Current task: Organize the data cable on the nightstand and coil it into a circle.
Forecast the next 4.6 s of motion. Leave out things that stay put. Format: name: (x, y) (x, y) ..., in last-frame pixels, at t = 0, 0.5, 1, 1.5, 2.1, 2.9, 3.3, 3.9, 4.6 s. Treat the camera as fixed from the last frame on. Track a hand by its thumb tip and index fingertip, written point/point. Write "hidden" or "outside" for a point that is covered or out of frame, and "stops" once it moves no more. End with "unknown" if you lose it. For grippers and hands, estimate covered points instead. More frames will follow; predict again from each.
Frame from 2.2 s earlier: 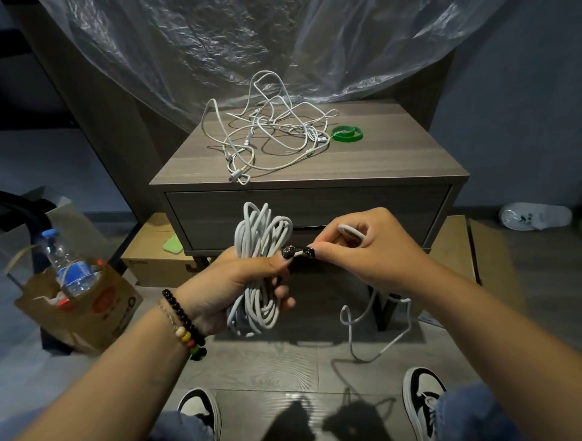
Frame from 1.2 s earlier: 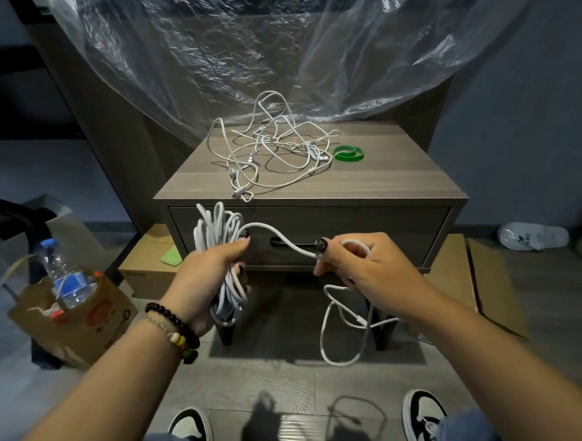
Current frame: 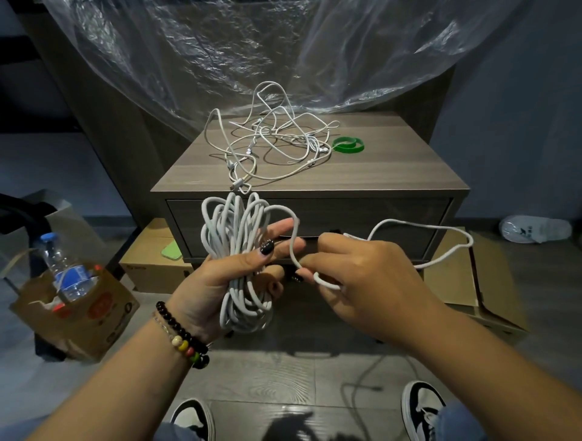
long white data cable: (239, 253) (241, 248) (243, 244) (229, 239) (222, 237) (300, 287) (279, 270) (290, 284) (209, 246)
left hand: (269, 263)/(296, 225) (277, 255)/(286, 233) (271, 231)/(289, 232) (252, 213)/(272, 224) (248, 215)/(241, 231) (328, 267)/(336, 287) (310, 254)/(311, 260) (326, 305)/(321, 290) (240, 230)/(241, 231)
right hand: (307, 279)/(304, 273) (307, 257)/(300, 262) (307, 259)/(305, 263) (298, 262)/(300, 276) (353, 295)/(349, 303) (347, 259)/(342, 252) (376, 238)/(371, 234) (352, 245)/(343, 243) (340, 233)/(328, 228)

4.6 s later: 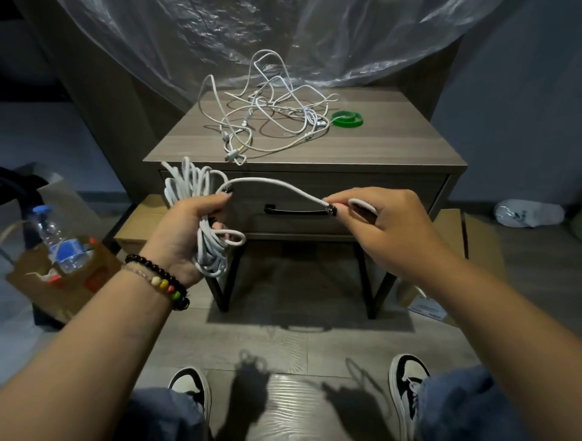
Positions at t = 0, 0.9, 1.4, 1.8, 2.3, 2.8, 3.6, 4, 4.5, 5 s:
long white data cable: (202, 214) (224, 202) (176, 188) (141, 193) (142, 198) (223, 225) (250, 242) (261, 256) (227, 231) (258, 235)
left hand: (234, 200)/(235, 202) (260, 200)/(256, 203) (202, 168)/(210, 177) (168, 173)/(168, 182) (154, 171)/(161, 182) (250, 213)/(253, 213) (276, 247)/(287, 251) (291, 288)/(302, 276) (254, 231)/(252, 236) (289, 266)/(281, 254)
right hand: (334, 204)/(322, 199) (274, 243)/(259, 231) (251, 237)/(239, 231) (247, 260)/(231, 265) (279, 265)/(266, 273) (302, 237)/(295, 234) (307, 235)/(307, 238) (306, 249)/(315, 250) (372, 193)/(358, 213) (333, 267)/(335, 207)

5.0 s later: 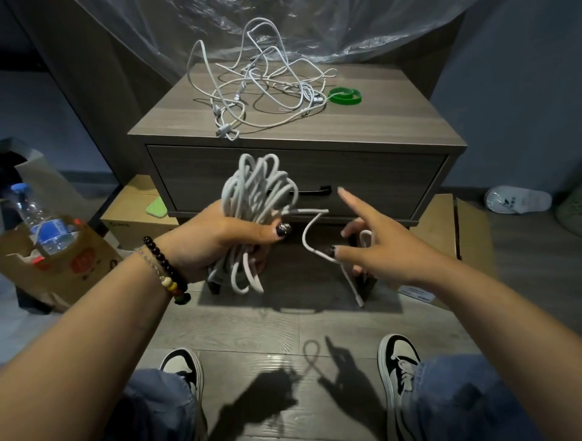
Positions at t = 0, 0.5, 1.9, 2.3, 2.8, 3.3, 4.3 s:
long white data cable: (252, 214) (216, 171) (260, 203) (229, 170) (232, 178) (180, 173) (209, 178)
left hand: (285, 244)/(276, 232) (248, 165)/(237, 179) (293, 189)/(295, 199) (254, 163)/(252, 169) (257, 174)/(260, 178) (200, 160)/(200, 171) (229, 156)/(228, 164)
right hand: (329, 248)/(332, 187) (326, 190)/(323, 212) (308, 211)/(302, 212) (309, 207)/(297, 205) (297, 220)/(279, 201) (316, 207)/(304, 207) (364, 205)/(355, 205)

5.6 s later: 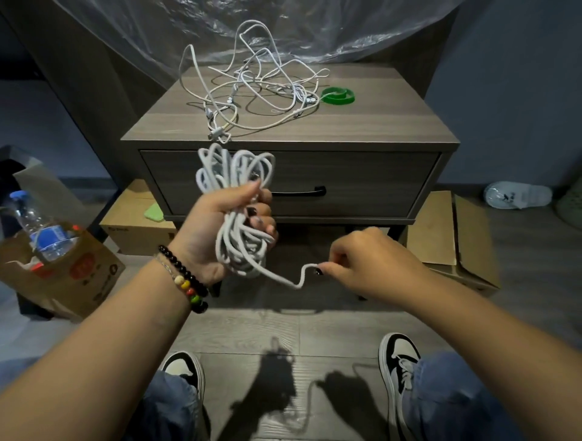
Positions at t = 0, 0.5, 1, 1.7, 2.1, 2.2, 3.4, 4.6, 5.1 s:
long white data cable: (239, 207) (280, 255) (291, 254) (292, 248) (237, 196) (237, 202) (213, 197) (282, 246) (294, 246)
left hand: (270, 183)/(268, 197) (316, 244)/(326, 256) (318, 262)/(339, 258) (281, 261)/(275, 250) (259, 204)/(252, 201) (267, 203)/(262, 201) (240, 193)/(244, 197) (306, 273)/(318, 255) (316, 267)/(322, 256)
right hand: (313, 261)/(330, 271) (326, 220)/(338, 234) (339, 212)/(352, 226) (335, 226)/(350, 242) (337, 218)/(327, 231) (327, 225)/(312, 230) (294, 246)/(267, 231) (319, 238)/(321, 238) (331, 220)/(327, 204)

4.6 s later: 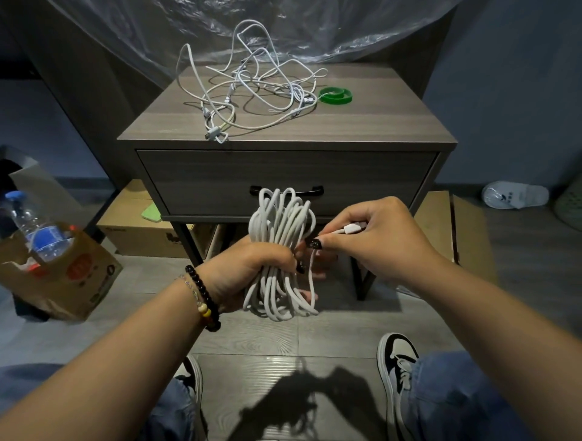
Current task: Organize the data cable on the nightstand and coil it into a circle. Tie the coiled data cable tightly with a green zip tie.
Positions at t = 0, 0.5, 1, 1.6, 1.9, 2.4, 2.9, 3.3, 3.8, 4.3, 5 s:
long white data cable: (279, 246) (292, 246) (306, 244) (286, 233) (293, 212) (295, 217) (258, 123) (251, 106) (246, 106) (273, 143) (251, 138)
green tie strap: (335, 95) (335, 95) (335, 95) (335, 95) (335, 95) (335, 95) (335, 95) (328, 90) (309, 111) (332, 160) (308, 181)
left hand: (304, 273)/(316, 254) (314, 267)/(319, 256) (324, 277)/(296, 205) (305, 259)/(267, 183) (306, 256)/(297, 237) (304, 266)/(299, 251) (275, 171)/(265, 165) (275, 150)/(274, 143) (272, 151)/(273, 145) (297, 185)/(300, 180) (287, 169)/(286, 161)
right hand: (316, 237)/(319, 238) (328, 220)/(325, 203) (284, 196)/(295, 199) (275, 207)/(284, 198) (299, 180)/(302, 166) (299, 184)/(298, 176) (340, 109)/(339, 95) (333, 99)/(341, 95) (326, 101)/(317, 95) (335, 171)/(329, 151) (330, 193)/(322, 201)

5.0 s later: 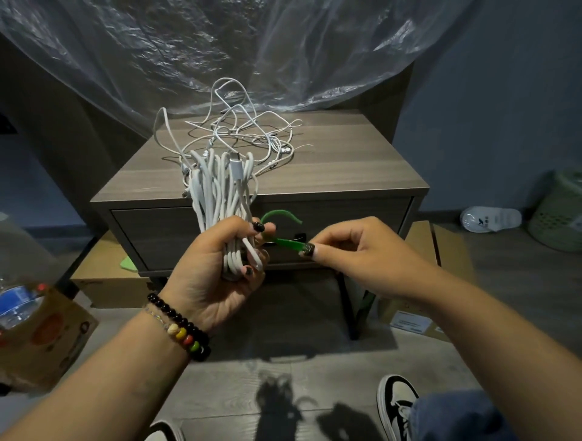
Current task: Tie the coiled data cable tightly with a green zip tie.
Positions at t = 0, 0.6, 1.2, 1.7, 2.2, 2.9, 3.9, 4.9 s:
long white data cable: (226, 205) (203, 212) (210, 213) (230, 229) (245, 231) (257, 227) (251, 208) (240, 196)
green tie strap: (286, 242) (278, 267) (265, 249) (371, 252) (316, 277) (312, 283) (261, 223) (265, 217)
left hand: (264, 234)/(263, 222) (243, 239)/(241, 222) (249, 240)/(252, 226) (263, 262)/(258, 260) (279, 255)/(275, 252) (273, 274)/(265, 241) (220, 197)/(259, 222) (209, 186)/(253, 215)
right hand: (310, 251)/(303, 259) (307, 274)/(294, 255) (277, 245)/(271, 243) (328, 198)/(320, 192) (273, 236)/(264, 226) (261, 246)/(272, 245) (272, 225)/(272, 236) (297, 232)/(288, 238)

